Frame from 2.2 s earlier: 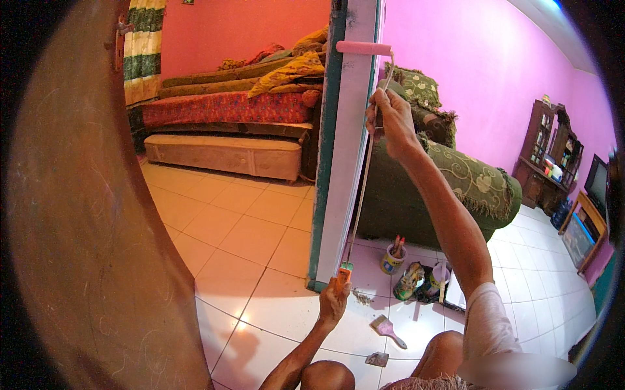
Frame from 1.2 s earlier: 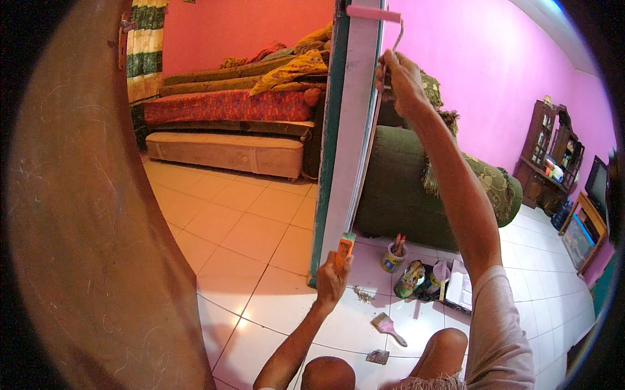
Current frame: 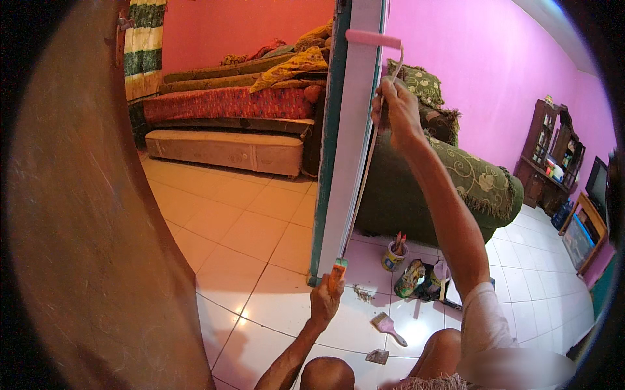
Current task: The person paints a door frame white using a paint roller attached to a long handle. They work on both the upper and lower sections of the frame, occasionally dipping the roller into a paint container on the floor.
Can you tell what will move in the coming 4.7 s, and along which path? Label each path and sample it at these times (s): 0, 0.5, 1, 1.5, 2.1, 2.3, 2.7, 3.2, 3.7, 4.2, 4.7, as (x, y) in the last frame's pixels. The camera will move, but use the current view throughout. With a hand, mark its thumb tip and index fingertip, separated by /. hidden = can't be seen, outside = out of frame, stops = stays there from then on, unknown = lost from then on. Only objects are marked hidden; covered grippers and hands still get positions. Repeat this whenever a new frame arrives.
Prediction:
long-handled pink paint roller: (370, 154) (378, 91) (369, 145) (354, 222) (336, 284) (333, 295) (326, 316) (352, 332) (435, 245) (537, 110) (534, 40)
left hand: (344, 279)/(335, 280) (359, 223)/(348, 229) (345, 274)/(337, 276) (333, 326)/(324, 328) (313, 378)/(310, 380) (308, 387)/(306, 389) outside outside (401, 317)/(401, 302) (544, 132)/(533, 183) (545, 93)/(545, 86)
right hand: (385, 82)/(377, 95) (391, 6)/(384, 17) (381, 74)/(374, 89) (366, 167)/(361, 179) (347, 244)/(341, 254) (343, 257)/(338, 265) (336, 285)/(331, 293) (371, 294)/(363, 303) (457, 184)/(443, 202) (536, 65)/(525, 85) outside/(521, 4)

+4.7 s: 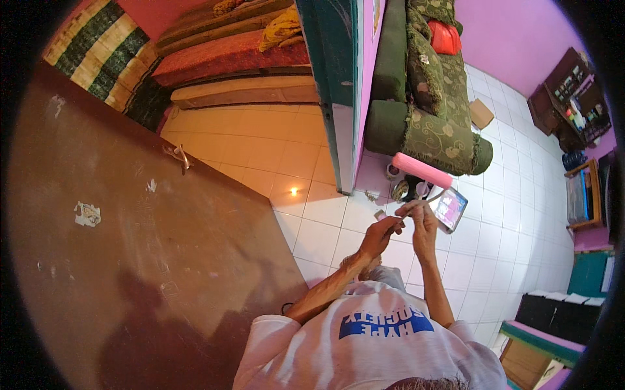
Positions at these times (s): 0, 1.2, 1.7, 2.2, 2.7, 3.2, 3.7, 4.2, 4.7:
long-handled pink paint roller: (410, 212) (376, 115) (368, 116) (371, 105) (368, 121) (374, 77) (375, 21) outside outside
left hand: (394, 228)/(401, 224) (361, 115)/(376, 120) (354, 108)/(368, 117) (357, 93)/(370, 99) (354, 112)/(367, 118) (357, 65)/(373, 71) (359, 3)/(380, 11) outside unknown
right hand: (418, 206)/(406, 209) (351, 201)/(342, 211) (346, 201)/(337, 216) (345, 190)/(336, 208) (343, 196)/(335, 213) (344, 173)/(334, 191) (348, 146)/(335, 166) (350, 104)/(337, 131) (351, 45)/(334, 84)

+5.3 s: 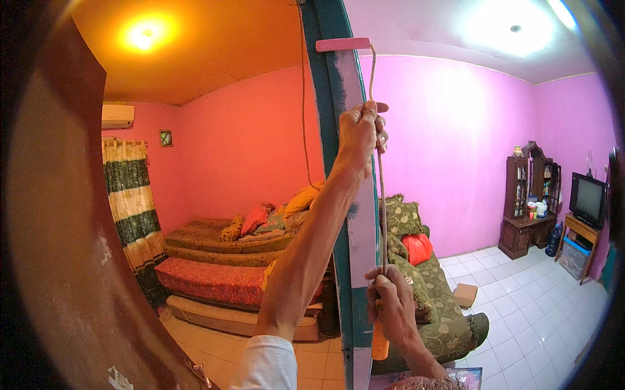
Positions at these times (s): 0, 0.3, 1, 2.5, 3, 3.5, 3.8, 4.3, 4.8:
long-handled pink paint roller: (381, 185) (384, 167) (381, 130) (385, 148) (384, 138) (383, 138) (376, 144) (373, 136) (380, 171)
left hand: (372, 101)/(387, 110) (369, 74)/(384, 83) (361, 35)/(375, 44) (370, 63)/(384, 71) (364, 49)/(378, 56) (365, 52)/(379, 60) (354, 50)/(369, 59) (354, 46)/(369, 52) (370, 88)/(382, 95)
right hand: (384, 276)/(370, 277) (386, 261)/(390, 223) (387, 203)/(389, 163) (389, 229)/(394, 195) (389, 215)/(394, 179) (389, 221)/(393, 185) (379, 214)/(383, 180) (379, 210)/(382, 175) (382, 261)/(388, 228)

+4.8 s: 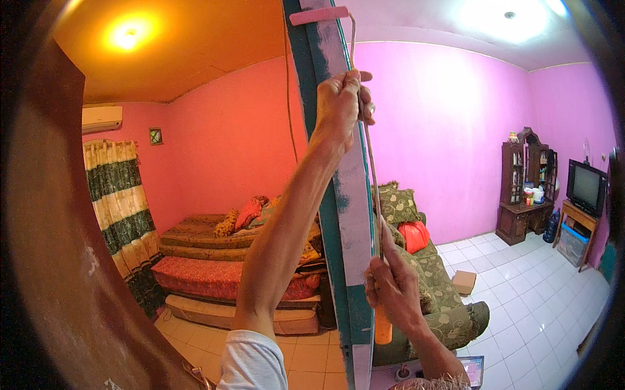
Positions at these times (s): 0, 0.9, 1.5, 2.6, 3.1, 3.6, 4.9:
long-handled pink paint roller: (371, 161) (373, 147) (363, 161) (357, 158) (360, 195) (364, 236) (376, 314)
left hand: (358, 69)/(371, 78) (349, 46)/(365, 54) (344, 57)/(361, 64) (336, 55)/(353, 63) (352, 108)/(367, 116) (361, 193)/(378, 197) (373, 317)/(382, 313)
right hand: (377, 260)/(382, 223) (375, 230)/(381, 194) (368, 255)/(375, 217) (359, 248)/(366, 211) (357, 296)/(367, 263) (356, 350)/(365, 322) outside/(361, 387)

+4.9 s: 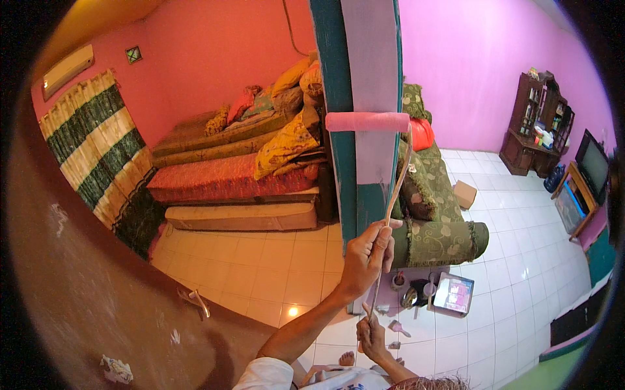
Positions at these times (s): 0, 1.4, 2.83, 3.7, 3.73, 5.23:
long-handled pink paint roller: (387, 222) (376, 296) (378, 284) (360, 289) (360, 288) (366, 305)
left hand: (388, 231)/(399, 225) (375, 298)/(380, 298) (377, 288)/(384, 286) (360, 293)/(365, 292) (361, 293)/(366, 291) (369, 307)/(371, 306)
right hand: (362, 324)/(364, 305) (354, 357)/(356, 348) (357, 341)/(355, 337) (348, 350)/(345, 345) (349, 350)/(345, 344) (352, 359)/(350, 355)

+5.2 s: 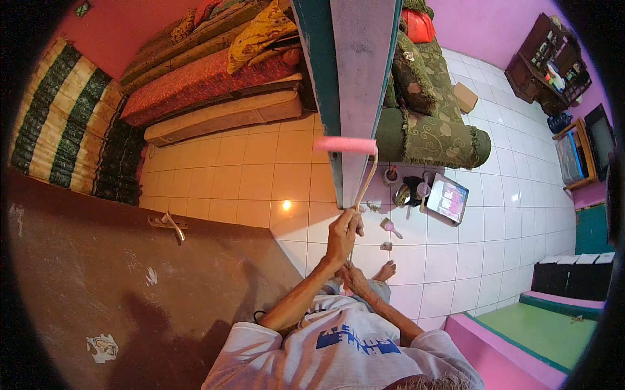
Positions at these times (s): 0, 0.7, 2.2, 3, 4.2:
long-handled pink paint roller: (356, 207) (356, 211) (378, 153) (357, 148) (398, 88)
left hand: (359, 213)/(363, 210) (359, 215)/(363, 217) (382, 164)/(388, 164) (361, 161)/(370, 157) (406, 99)/(417, 95)
right hand: (342, 268)/(341, 262) (343, 280)/(343, 268) (349, 242)/(346, 235) (340, 246)/(338, 240) (351, 225)/(348, 217)

